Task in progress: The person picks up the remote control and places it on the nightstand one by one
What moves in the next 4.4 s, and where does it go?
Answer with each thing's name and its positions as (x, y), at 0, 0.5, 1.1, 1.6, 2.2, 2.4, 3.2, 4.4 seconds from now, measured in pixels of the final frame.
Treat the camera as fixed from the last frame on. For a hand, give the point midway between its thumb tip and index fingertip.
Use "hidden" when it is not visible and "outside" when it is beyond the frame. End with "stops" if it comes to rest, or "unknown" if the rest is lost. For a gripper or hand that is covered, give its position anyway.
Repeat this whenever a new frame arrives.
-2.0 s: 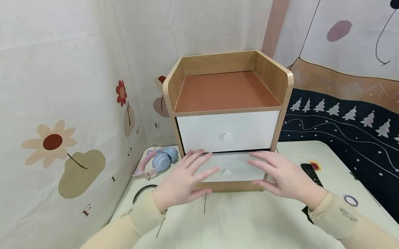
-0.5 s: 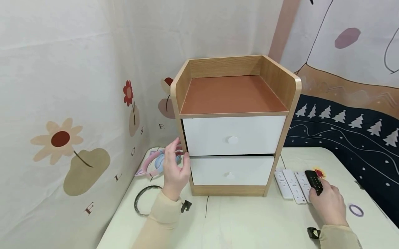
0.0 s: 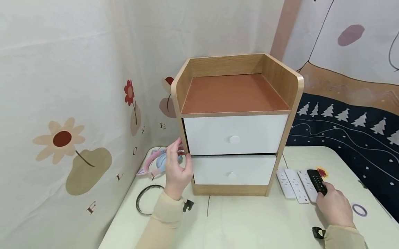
black remote control: (318, 182) (318, 183) (320, 182) (323, 171) (326, 140) (309, 126) (234, 102) (207, 91)
right hand: (320, 189) (318, 192) (320, 190) (322, 177) (329, 155) (315, 142) (235, 108) (202, 96)

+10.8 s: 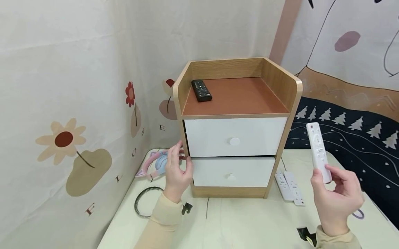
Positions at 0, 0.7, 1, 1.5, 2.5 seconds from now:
white remote control: (319, 152) (262, 103) (254, 99) (241, 98) (225, 91)
right hand: (318, 167) (265, 115) (254, 108) (240, 103) (224, 94)

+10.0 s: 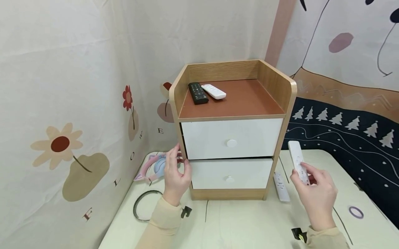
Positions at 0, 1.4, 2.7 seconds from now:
white remote control: (299, 163) (249, 102) (233, 90)
right hand: (294, 168) (252, 110) (231, 95)

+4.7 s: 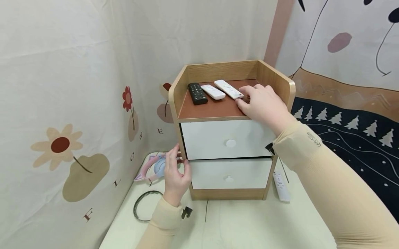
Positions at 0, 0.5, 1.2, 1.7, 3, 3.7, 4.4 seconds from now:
right hand: (233, 95) (246, 105) (281, 144) (285, 164) (278, 184) (276, 189) (277, 189)

